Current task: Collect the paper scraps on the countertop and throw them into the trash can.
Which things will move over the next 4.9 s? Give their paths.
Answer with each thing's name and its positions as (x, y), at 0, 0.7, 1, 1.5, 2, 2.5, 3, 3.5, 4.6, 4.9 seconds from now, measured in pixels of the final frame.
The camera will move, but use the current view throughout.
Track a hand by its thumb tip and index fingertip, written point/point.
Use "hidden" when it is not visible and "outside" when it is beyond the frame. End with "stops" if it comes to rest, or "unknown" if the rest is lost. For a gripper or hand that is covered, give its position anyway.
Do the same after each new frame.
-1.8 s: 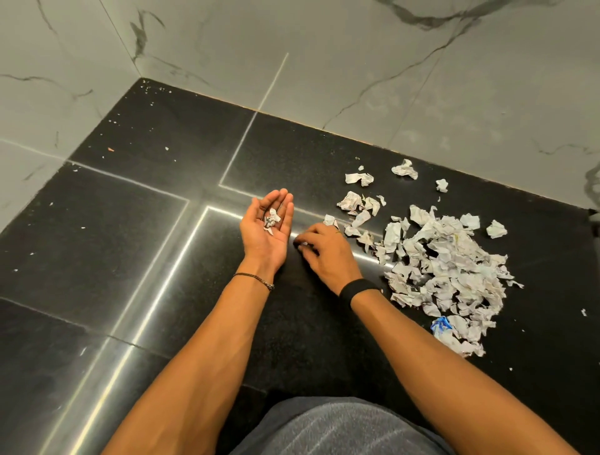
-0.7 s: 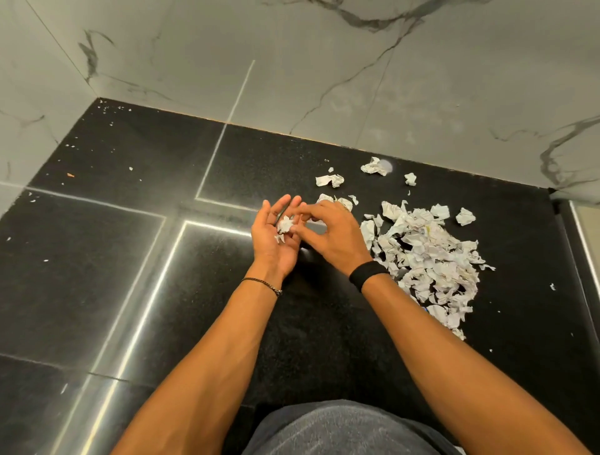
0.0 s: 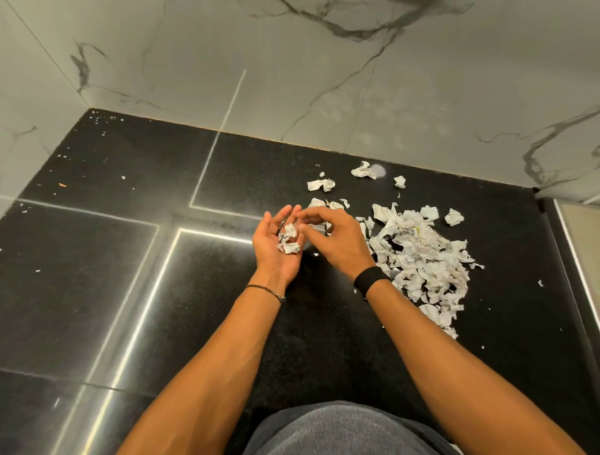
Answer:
handful of white paper scraps: (289, 239) (299, 239) (289, 236) (296, 235) (279, 238) (299, 240) (270, 327) outside (293, 435) hidden
left hand: (273, 214)/(294, 209) (280, 211)/(306, 209) (273, 212)/(297, 208) (280, 209)/(301, 207) (261, 212)/(285, 207) (281, 212)/(307, 202) (242, 306)/(267, 288) outside/(303, 440) (275, 442)/(285, 425) outside/(292, 454)
right hand: (304, 229)/(301, 217) (310, 218)/(312, 207) (323, 230)/(329, 226) (318, 208)/(318, 204) (314, 223)/(312, 221) (344, 209)/(329, 206) (313, 294)/(293, 286) (336, 439)/(316, 423) (305, 429)/(300, 420) (316, 446)/(311, 436)

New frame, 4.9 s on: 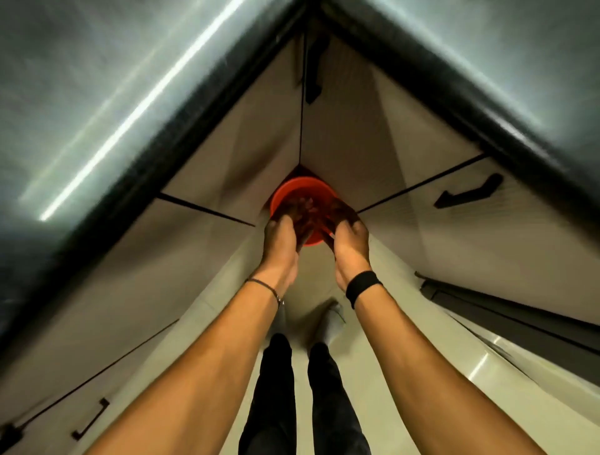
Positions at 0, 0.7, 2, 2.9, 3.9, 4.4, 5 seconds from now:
left hand: (294, 213)/(302, 204) outside outside outside outside outside outside
right hand: (333, 214)/(330, 205) outside outside outside outside outside outside

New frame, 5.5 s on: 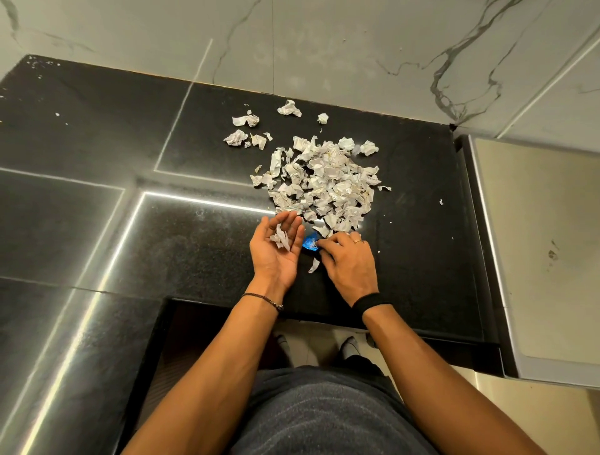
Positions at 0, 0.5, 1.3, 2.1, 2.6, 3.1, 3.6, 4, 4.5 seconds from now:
handful of white paper scraps: (280, 237) (283, 233) (278, 237) (286, 229) (302, 234) (294, 233) (295, 235) (285, 235) (282, 234)
blue wrapper scrap: (311, 243) (294, 236) (283, 237) (292, 224) (309, 232) (305, 228) (304, 232) (296, 231) (293, 230)
left hand: (271, 218)/(291, 216) (275, 214)/(294, 212) (268, 214)/(289, 211) (276, 206)/(295, 204) (291, 208)/(312, 208) (287, 208)/(308, 206) (284, 210)/(305, 208) (276, 209)/(298, 205) (271, 208)/(292, 203)
right hand: (322, 251)/(320, 244) (310, 248)/(311, 234) (298, 221)/(297, 214) (292, 228)/(293, 219) (345, 251)/(345, 247) (324, 235)/(329, 227) (315, 236)/(317, 230) (322, 236)/(322, 224) (312, 217)/(312, 213)

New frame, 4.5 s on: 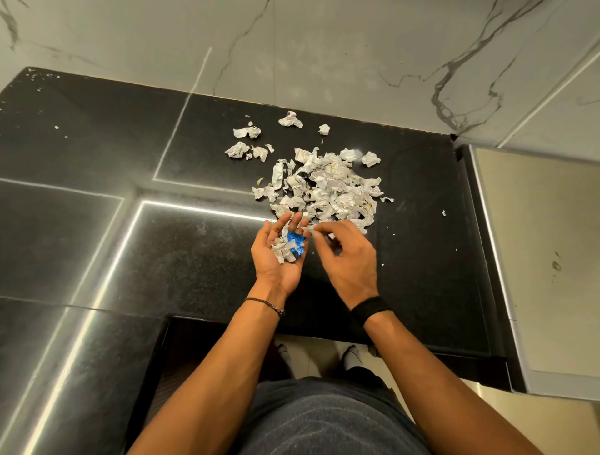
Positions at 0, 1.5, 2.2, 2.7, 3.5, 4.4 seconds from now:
handful of white paper scraps: (285, 248) (248, 392) (236, 366) hidden hidden hidden
blue wrapper scrap: (296, 244) (261, 376) hidden hidden hidden hidden
left hand: (273, 222)/(295, 217) (224, 379)/(240, 352) (225, 364)/(238, 353) (222, 377)/(228, 368) (321, 316)/(321, 298) (299, 209)/(316, 210)
right hand: (316, 233)/(316, 228) (263, 357)/(248, 348) (236, 359)/(233, 360) (240, 365)/(235, 360) (358, 325)/(353, 294) (354, 249)/(352, 246)

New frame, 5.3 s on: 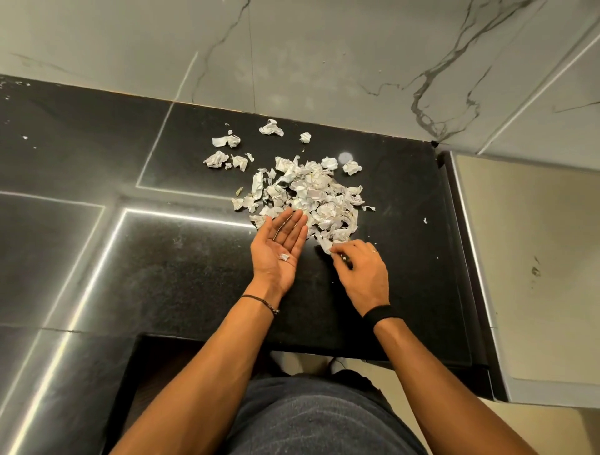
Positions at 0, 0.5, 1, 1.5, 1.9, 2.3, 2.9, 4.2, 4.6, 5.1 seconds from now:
handful of white paper scraps: (284, 257) (305, 250) (302, 252) (284, 252) (290, 253) (279, 251) (283, 243) (307, 242) (304, 246) (310, 245)
left hand: (274, 218)/(293, 217) (289, 214)/(309, 213) (284, 216)/(304, 216) (267, 219)/(287, 215) (274, 220)/(294, 216) (263, 220)/(283, 214) (269, 210)/(288, 208) (297, 210)/(319, 214) (296, 213)/(318, 218) (304, 213)/(327, 217)
right hand: (335, 254)/(334, 251) (335, 248)/(333, 237) (319, 246)/(319, 239) (312, 261)/(311, 255) (301, 238)/(299, 220) (310, 239)/(307, 235) (322, 235)/(320, 228) (338, 234)/(335, 226) (338, 246)/(340, 244) (345, 238)/(344, 233)

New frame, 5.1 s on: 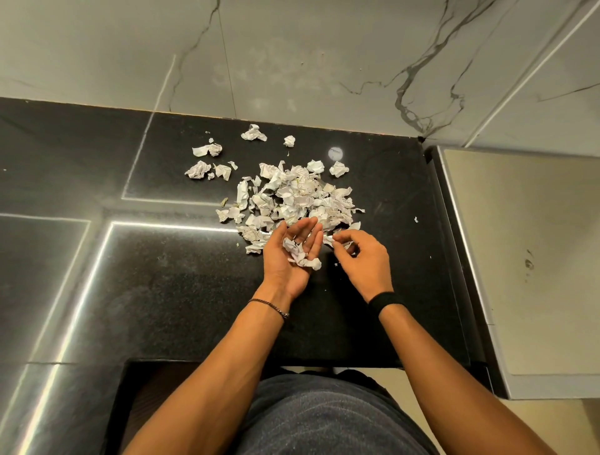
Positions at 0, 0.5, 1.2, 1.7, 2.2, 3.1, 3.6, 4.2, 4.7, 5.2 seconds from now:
handful of white paper scraps: (300, 255) (303, 254) (302, 249) (314, 245) (315, 244) (295, 320) (233, 452) (226, 398) (222, 408) hidden
left hand: (291, 222)/(315, 225) (293, 222)/(314, 224) (290, 221)/(312, 223) (303, 219)/(324, 220) (304, 218)/(327, 218) (272, 294)/(293, 278) (211, 444)/(222, 425) (214, 395)/(223, 382) (209, 421)/(206, 412) outside/(208, 447)
right hand: (335, 245)/(333, 240) (327, 243)/(326, 235) (340, 230)/(338, 228) (346, 266)/(341, 257) (321, 245)/(321, 226) (330, 274)/(306, 266) (235, 429)/(227, 413) (228, 384)/(225, 383) (230, 396)/(228, 392) (268, 438)/(257, 411)

